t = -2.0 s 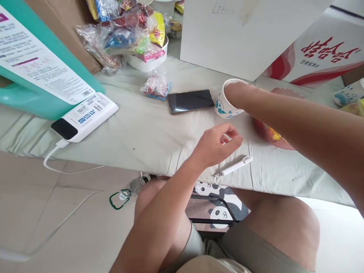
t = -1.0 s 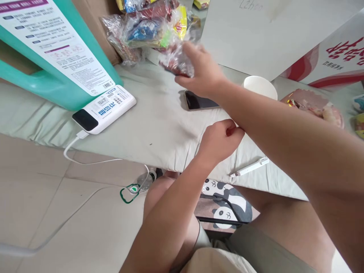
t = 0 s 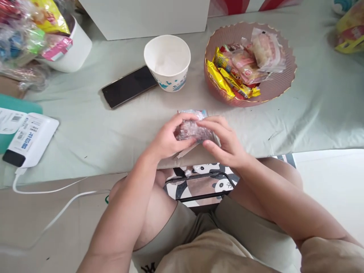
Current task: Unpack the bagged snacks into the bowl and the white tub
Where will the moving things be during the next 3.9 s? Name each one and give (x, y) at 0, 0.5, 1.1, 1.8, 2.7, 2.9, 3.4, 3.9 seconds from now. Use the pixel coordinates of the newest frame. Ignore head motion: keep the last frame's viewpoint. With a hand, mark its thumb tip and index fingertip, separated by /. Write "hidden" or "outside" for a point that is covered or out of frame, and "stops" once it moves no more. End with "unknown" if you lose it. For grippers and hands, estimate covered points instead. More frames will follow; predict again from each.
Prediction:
blue and brown snack packet: (192, 127) (167, 112) (171, 110) (170, 122) (198, 130) (193, 124) (186, 121) (191, 125)
clear plastic wrap: (192, 129) (173, 112) (180, 109) (173, 116) (202, 101) (192, 95) (185, 112) (191, 122)
white utility knife: (188, 150) (194, 142) (194, 126) (214, 124) (215, 127) stops
left hand: (196, 139)/(197, 121) (172, 115)/(174, 114) (182, 121)/(174, 121) (170, 115)/(157, 99) (192, 131)/(190, 127) (187, 119)/(183, 117) (179, 113)/(168, 113) (180, 117)/(171, 124)
right hand: (204, 139)/(195, 128) (202, 143)/(203, 141) (197, 136)/(196, 147) (212, 131)/(213, 123) (205, 138)/(210, 125) (204, 141)/(200, 138) (194, 166)/(192, 169) (195, 155)/(194, 145)

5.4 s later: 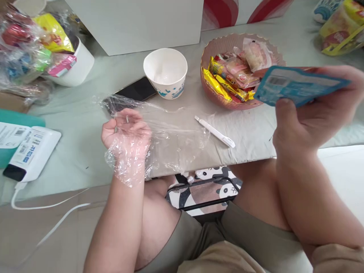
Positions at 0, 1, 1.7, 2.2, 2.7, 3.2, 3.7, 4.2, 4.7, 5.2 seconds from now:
blue and brown snack packet: (299, 86) (257, 92) stops
clear plastic wrap: (154, 140) (155, 138) (188, 139) (176, 129) (165, 135) (158, 144) (165, 145) (178, 148) (182, 151) (202, 143)
left hand: (113, 119)/(114, 124) (114, 115)/(119, 115) (147, 122)/(142, 126) (135, 107)/(137, 114) (113, 109)/(118, 118) (94, 116)/(114, 129) (98, 131)/(103, 142) unknown
right hand: (273, 110)/(304, 75) (210, 139)/(214, 107) (250, 111)/(250, 106) (206, 145)/(211, 114) (203, 150)/(209, 118) (197, 151)/(193, 126) (223, 135)/(216, 136) (231, 131)/(232, 114) (236, 129)/(238, 132) (244, 114)/(252, 112)

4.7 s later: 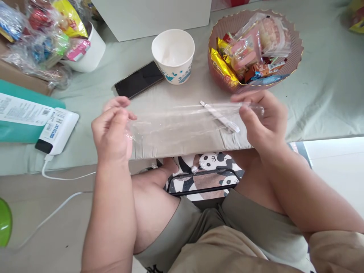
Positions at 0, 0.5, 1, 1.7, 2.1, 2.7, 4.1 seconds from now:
clear plastic wrap: (185, 127) (204, 122) (190, 139) (197, 104) (195, 133) (198, 121) (187, 115)
left hand: (129, 106)/(133, 118) (169, 126)/(162, 120) (176, 114)/(168, 120) (195, 122)/(195, 119) (186, 114)/(180, 113) (189, 115)/(180, 96) (173, 113)/(168, 115)
right hand: (238, 105)/(241, 111) (248, 92)/(258, 91) unknown

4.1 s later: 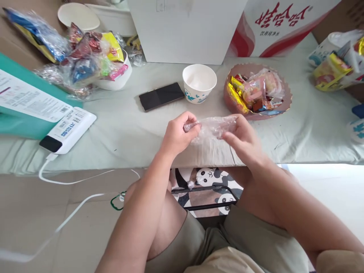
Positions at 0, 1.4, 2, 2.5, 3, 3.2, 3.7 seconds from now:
white utility knife: (238, 139) (238, 139) (238, 139) (238, 139) (238, 139) (238, 139) (227, 136)
bunch of red snack bars: (85, 47) (85, 47) (83, 48) (80, 48) (181, 99) (190, 126) (196, 129)
clear plastic wrap: hidden hidden hidden (74, 48) (181, 99) (191, 126) (197, 128)
wrapped blue pouch with green cap: (86, 70) (86, 70) (80, 72) (79, 61) (172, 121) (179, 142) (194, 134)
left hand: (200, 126)/(194, 127) (181, 103)/(181, 112) (182, 108)/(180, 116) (178, 108)/(178, 117) (134, 106)/(133, 108) (155, 104)/(156, 106) (190, 128)/(187, 114)
right hand: (220, 131)/(226, 127) (172, 41)/(186, 54) (99, 80)/(68, 50) (99, 68)/(87, 49) (184, 132)/(177, 104) (192, 151)/(191, 130) (224, 136)/(221, 129)

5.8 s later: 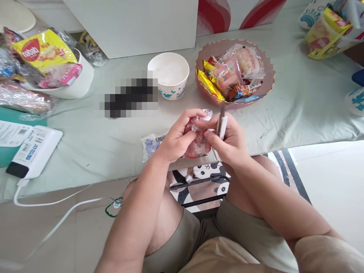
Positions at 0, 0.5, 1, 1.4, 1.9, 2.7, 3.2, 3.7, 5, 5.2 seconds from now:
white utility knife: (222, 126) (213, 138) (211, 138) (195, 139) (220, 126) (229, 130) stops
bunch of red snack bars: (197, 138) (189, 119) (194, 117) (175, 112) (166, 117) (174, 119) (200, 139) (212, 134) (197, 124) (197, 125)
clear plastic wrap: (198, 135) (189, 116) (196, 112) (176, 111) (167, 115) (182, 126) (199, 146) (211, 140) (196, 121) (198, 123)
left hand: (198, 132)/(205, 116) (191, 135)/(189, 110) (195, 131)/(192, 133) (182, 125)/(173, 119) (157, 114)/(146, 106) (164, 112)/(150, 92) (198, 130)/(191, 106) (205, 132)/(199, 137) (199, 125)/(194, 115) (199, 125)/(193, 114)
right hand: (202, 131)/(204, 127) (210, 135)/(204, 137) (206, 130)/(215, 134) (189, 146)/(203, 146) (218, 132)/(220, 128) (223, 154)/(220, 162) (202, 148)/(196, 138) (218, 130)/(212, 130) (215, 133)/(214, 135) (221, 128)/(220, 132)

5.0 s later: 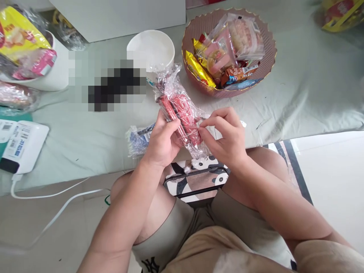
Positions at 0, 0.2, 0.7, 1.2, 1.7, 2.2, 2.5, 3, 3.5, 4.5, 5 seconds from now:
bunch of red snack bars: (181, 117) (182, 117) (175, 125) (186, 132) (200, 119) (196, 115) (202, 121) (265, 59) (239, 71) (232, 73) (232, 73)
clear plastic wrap: (180, 114) (182, 116) (188, 118) (201, 129) (200, 120) (188, 129) (135, 103) (103, 114) (108, 111) (123, 126) (156, 131)
left hand: (182, 118)/(179, 107) (182, 118)/(178, 105) (174, 124)/(174, 106) (181, 115)/(192, 116) (192, 102)/(210, 102) (169, 108)/(183, 101) (72, 86)/(115, 68) (41, 105)/(50, 89) (43, 104)/(46, 87) (77, 104)/(100, 87) (116, 107)/(138, 97)
right hand: (202, 127)/(200, 129) (207, 121)/(207, 126) (226, 131)/(240, 115) (251, 120)/(254, 124) (209, 120)/(203, 131) (200, 121)/(185, 127) (193, 119)/(192, 119) (222, 96)/(231, 88) (244, 70)/(237, 46) (179, 136)/(169, 100) (188, 131)/(183, 134)

